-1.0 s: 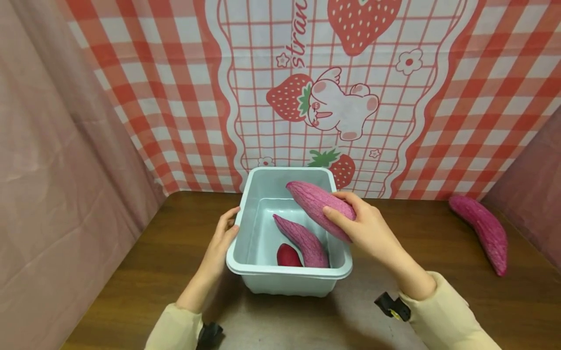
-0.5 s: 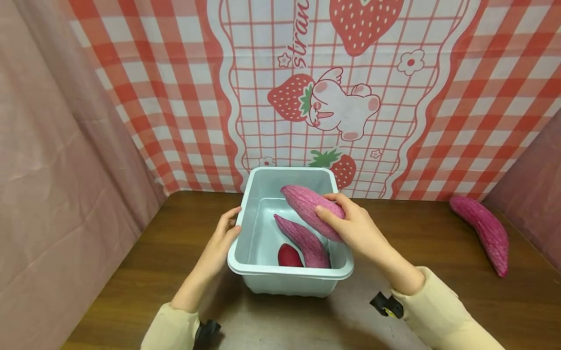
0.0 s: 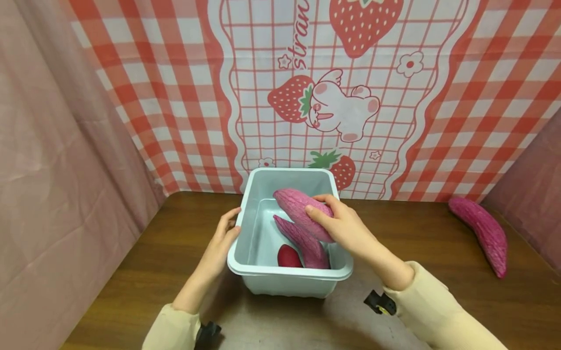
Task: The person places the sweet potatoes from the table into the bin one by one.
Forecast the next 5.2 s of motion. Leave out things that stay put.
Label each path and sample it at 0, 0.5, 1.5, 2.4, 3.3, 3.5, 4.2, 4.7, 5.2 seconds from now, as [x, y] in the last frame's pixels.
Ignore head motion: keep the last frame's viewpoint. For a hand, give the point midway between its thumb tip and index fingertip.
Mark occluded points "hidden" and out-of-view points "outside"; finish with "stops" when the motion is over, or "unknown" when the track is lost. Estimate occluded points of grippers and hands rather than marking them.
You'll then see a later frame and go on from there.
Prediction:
pale pink-purple sweet potato: [302, 212] [298, 215] [293, 221] [288, 224] [276, 240] [273, 242] [269, 249] [263, 250] [265, 251]
right hand: [313, 204] [309, 204] [300, 210] [293, 208] [278, 229] [277, 233] [277, 252] [275, 257] [278, 259]

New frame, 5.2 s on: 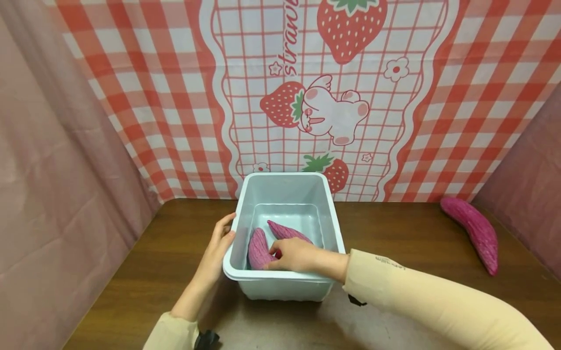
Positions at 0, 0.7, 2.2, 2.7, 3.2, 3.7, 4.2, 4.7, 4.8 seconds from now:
right hand: [273, 261] [276, 258] [298, 232] [303, 224] [312, 215] [330, 203] [349, 200] [371, 196] [375, 196]

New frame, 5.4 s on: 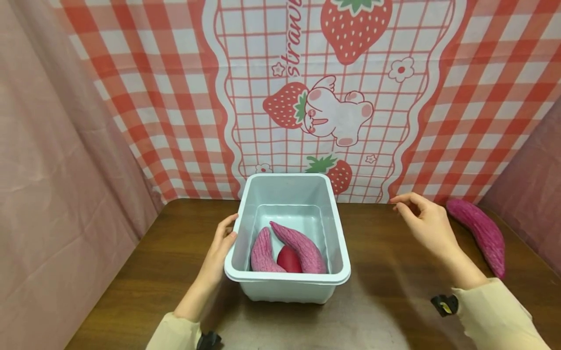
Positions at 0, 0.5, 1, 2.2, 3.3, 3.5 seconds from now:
right hand: [398, 201] [408, 205] [419, 209] [448, 216] [486, 230] [489, 233]

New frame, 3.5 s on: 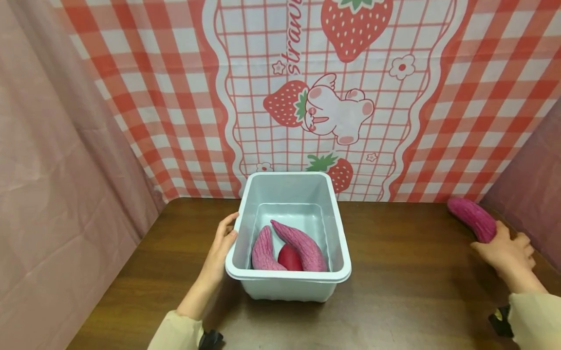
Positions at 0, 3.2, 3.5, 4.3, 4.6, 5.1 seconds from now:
long magenta sweet potato: [486, 227] hidden [486, 231] [482, 230] [475, 224] [467, 218]

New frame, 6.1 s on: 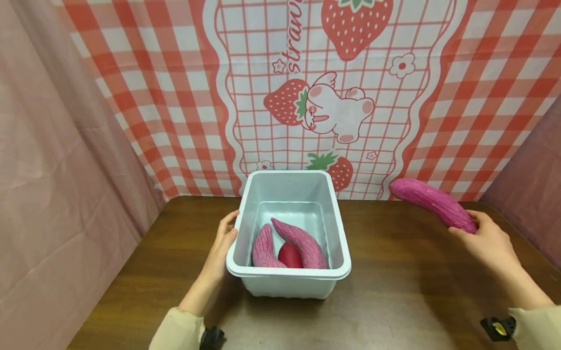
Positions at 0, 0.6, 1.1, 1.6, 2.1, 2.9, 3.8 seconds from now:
long magenta sweet potato: [438, 202] [431, 199] [417, 199] [401, 203] [384, 204] [361, 203] [327, 200]
right hand: [461, 218] [454, 215] [438, 214] [423, 218] [406, 217] [384, 212] [351, 208]

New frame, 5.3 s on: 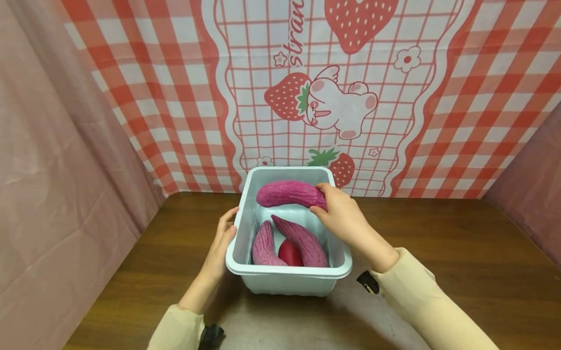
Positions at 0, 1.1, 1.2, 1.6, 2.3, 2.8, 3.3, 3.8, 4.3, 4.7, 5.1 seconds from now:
long magenta sweet potato: [302, 193] [299, 193] [299, 193] [300, 200] [302, 207] [301, 208] [300, 209] [300, 212] stops
right hand: [318, 196] [311, 191] [311, 193] [310, 202] [310, 208] [314, 215] [314, 217] [315, 223] [318, 225] [319, 224] [314, 218]

